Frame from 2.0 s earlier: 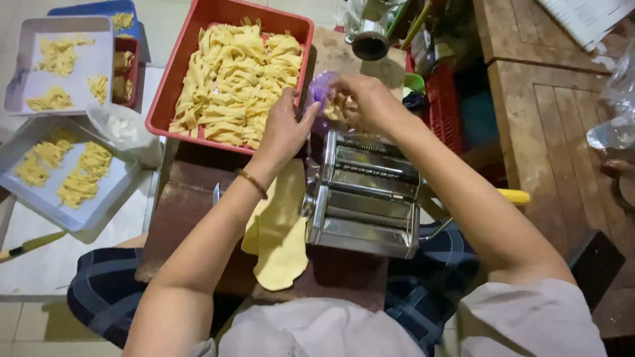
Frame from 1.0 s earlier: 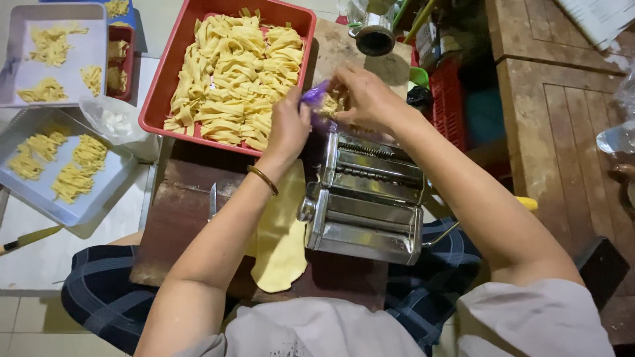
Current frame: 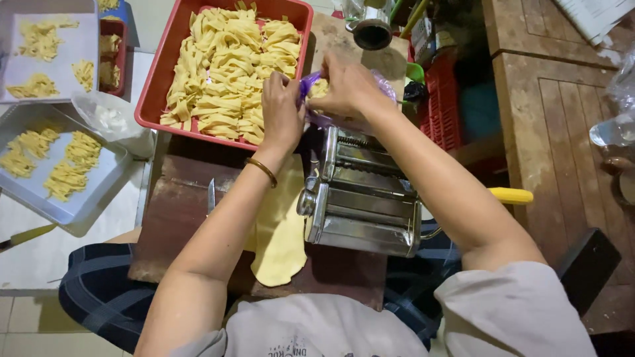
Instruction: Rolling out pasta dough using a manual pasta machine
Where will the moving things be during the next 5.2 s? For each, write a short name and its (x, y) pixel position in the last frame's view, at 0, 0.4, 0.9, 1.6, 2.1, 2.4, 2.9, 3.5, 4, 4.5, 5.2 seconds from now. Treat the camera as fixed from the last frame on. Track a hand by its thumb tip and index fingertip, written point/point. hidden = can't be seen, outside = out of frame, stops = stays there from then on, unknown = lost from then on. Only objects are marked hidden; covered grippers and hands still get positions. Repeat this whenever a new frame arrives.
purple plastic bag: (347, 97) (367, 93) (352, 102) (363, 98) (366, 95) (366, 92) (354, 90) (354, 90) (358, 92) (364, 103) (364, 103)
piece of yellow pasta dough: (319, 91) (318, 94) (329, 98) (315, 104) (332, 94) (331, 100) (325, 93) (336, 100) (443, 63) (407, 197) (398, 205)
left hand: (301, 100)/(300, 88) (304, 92)/(305, 92) (301, 96)/(298, 95) (305, 140)/(301, 104) (325, 103)/(325, 91) (335, 103)/(326, 89) (327, 101)/(324, 91) (333, 111)/(329, 97) (335, 112)/(323, 100) (318, 127)/(308, 99) (391, 198)/(392, 184)
right hand: (312, 105)/(326, 68) (309, 113)/(317, 56) (327, 112)/(325, 76) (316, 123)/(310, 87) (324, 108)/(332, 84) (324, 122)/(330, 93) (330, 115)/(321, 87) (334, 120)/(336, 102) (441, 56)/(458, 43) (420, 159)/(397, 167) (378, 225)/(392, 191)

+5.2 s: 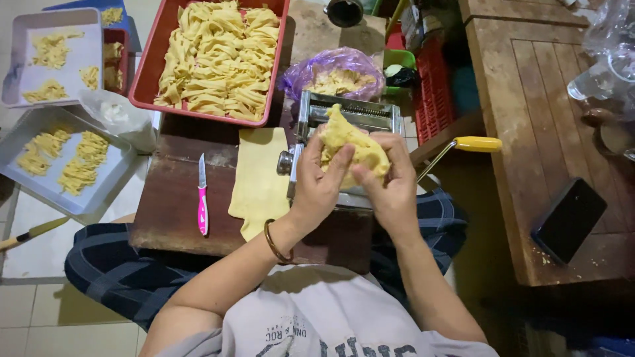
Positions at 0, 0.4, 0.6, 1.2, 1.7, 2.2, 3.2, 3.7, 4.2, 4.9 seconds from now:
piece of yellow pasta dough: (352, 147) (352, 156) (354, 156) (360, 171) (359, 152) (386, 165) (360, 148) (355, 152) (353, 158) (359, 155)
pasta machine crank with yellow handle: (477, 144) (477, 144) (477, 144) (477, 144) (477, 144) (477, 144) (477, 144) (477, 144) (464, 137) (503, 194)
left hand: (351, 148)/(354, 137) (353, 146)/(360, 139) (332, 138)/(353, 129) (344, 136)/(354, 156) (354, 148)/(351, 129) (367, 153)/(375, 124) (351, 154)/(346, 138) (343, 164)/(342, 144) (333, 172)/(340, 148) (352, 169)/(353, 145)
right hand: (345, 176)/(359, 147) (359, 158)/(348, 143) (363, 141)/(362, 150) (353, 152)/(359, 160) (400, 139)/(389, 154) (424, 150)/(400, 163) (344, 186)/(369, 143) (348, 183)/(372, 143) (435, 153)/(436, 123) (481, 202)/(473, 173)

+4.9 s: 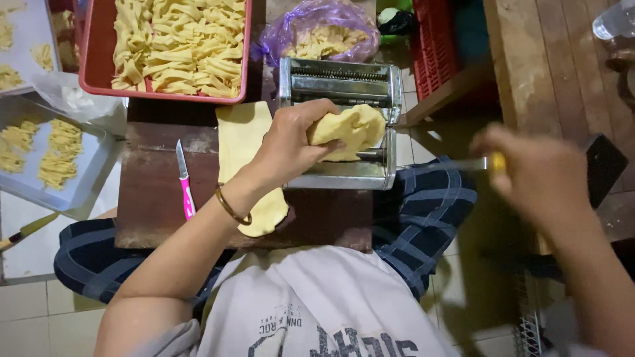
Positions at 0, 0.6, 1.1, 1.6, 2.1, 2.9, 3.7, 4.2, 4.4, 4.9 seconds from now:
piece of yellow pasta dough: (349, 132) (355, 140) (346, 139) (354, 142) (353, 144) (349, 151) (342, 149) (326, 153) (326, 153) (331, 157)
pasta machine crank with yellow handle: (516, 164) (498, 224) (419, 207) (447, 107) (508, 200) (512, 162) (519, 177) (421, 186) (485, 234) (429, 142)
left hand: (342, 148)/(341, 121) (343, 165)/(355, 127) (342, 145)/(358, 119) (348, 144)/(359, 128) (349, 148)/(346, 129) (352, 160)/(352, 140) (320, 164)/(339, 141) (335, 212)/(335, 200) (305, 229)/(307, 178) (322, 188)/(331, 185)
right hand: (490, 173)/(482, 141) (497, 229)/(471, 217) (403, 211)/(405, 213) (419, 108)/(418, 100) (501, 205)/(476, 193) (498, 176)/(480, 145) (510, 179)/(497, 160) (408, 182)/(415, 185) (473, 237)/(453, 227) (415, 137)/(413, 140)

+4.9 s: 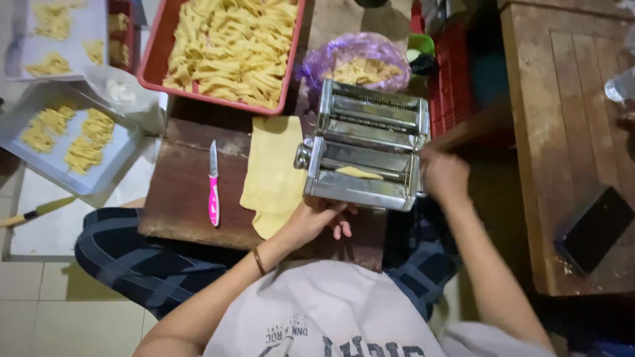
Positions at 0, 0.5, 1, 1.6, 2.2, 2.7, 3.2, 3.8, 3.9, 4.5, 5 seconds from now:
piece of yellow pasta dough: (357, 174) (366, 199) (379, 237) (419, 134) (352, 178) (352, 185) (370, 184) (372, 143) (374, 141) (374, 134) (367, 140)
pasta machine crank with yellow handle: (442, 171) (529, 197) (478, 147) (478, 147) (478, 147) (488, 137) (433, 196) (528, 185) (506, 137) (526, 212) (434, 235)
left hand: (343, 203)/(350, 201) (339, 207)/(341, 201) (366, 220)/(373, 216) (334, 195)/(370, 197) (314, 178)/(374, 193) (333, 208)/(328, 214) (360, 204)/(366, 176) (362, 167)/(372, 141) (363, 168)/(373, 146) (367, 95)/(379, 89) (386, 120)/(365, 115)
right hand: (428, 166)/(426, 168) (500, 206)/(489, 198) (407, 234)/(404, 180) unknown

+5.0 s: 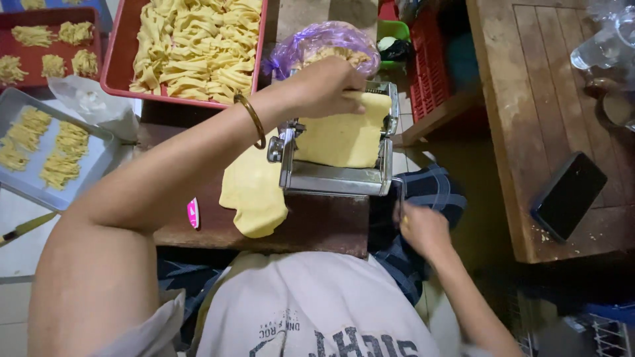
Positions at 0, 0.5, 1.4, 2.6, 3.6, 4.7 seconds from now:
piece of yellow pasta dough: (342, 134) (343, 135) (338, 146) (341, 161) (330, 202) (345, 202)
pasta machine crank with yellow handle: (419, 223) (441, 122) (417, 214) (456, 114) (420, 178) hidden
left hand: (360, 111)/(338, 107) (363, 110)/(345, 111) (361, 127)/(342, 123) (334, 215)/(351, 212) (329, 205)/(329, 191) (300, 232)/(314, 205)
right hand: (408, 220)/(408, 221) (424, 130)/(422, 124) (409, 212)/(410, 213) (436, 114)/(435, 111) (404, 172)/(400, 163) (447, 188)/(425, 186)

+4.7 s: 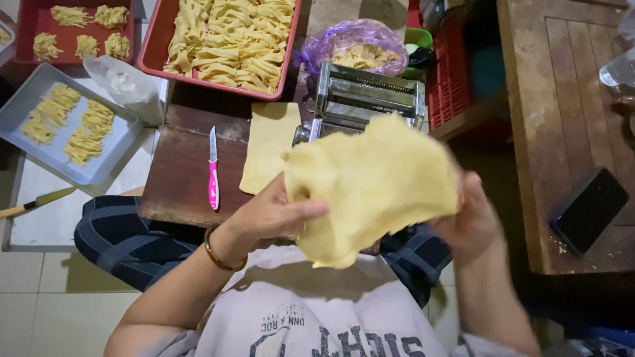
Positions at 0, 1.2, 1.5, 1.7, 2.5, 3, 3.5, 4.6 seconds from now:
piece of yellow pasta dough: (369, 186) (332, 178) (344, 178) (363, 167) (369, 125) (377, 120) (369, 129) (363, 135)
pasta machine crank with yellow handle: hidden (432, 179) (432, 179) (432, 179) (432, 179) (427, 212) (487, 123) (430, 237)
left hand: (325, 210)/(340, 187) (311, 203)/(319, 199) (303, 224)/(326, 203) (265, 119)/(342, 137) (361, 119)/(369, 109) (364, 116)/(382, 110) (382, 117)/(366, 113) (383, 115)/(374, 106)
right hand: (468, 181)/(446, 180) (348, 179)/(360, 160) (382, 177)/(384, 155) (390, 153)/(391, 129) (402, 118)/(403, 73) (416, 226)/(415, 207) (472, 127)/(463, 114) (420, 236)/(418, 236)

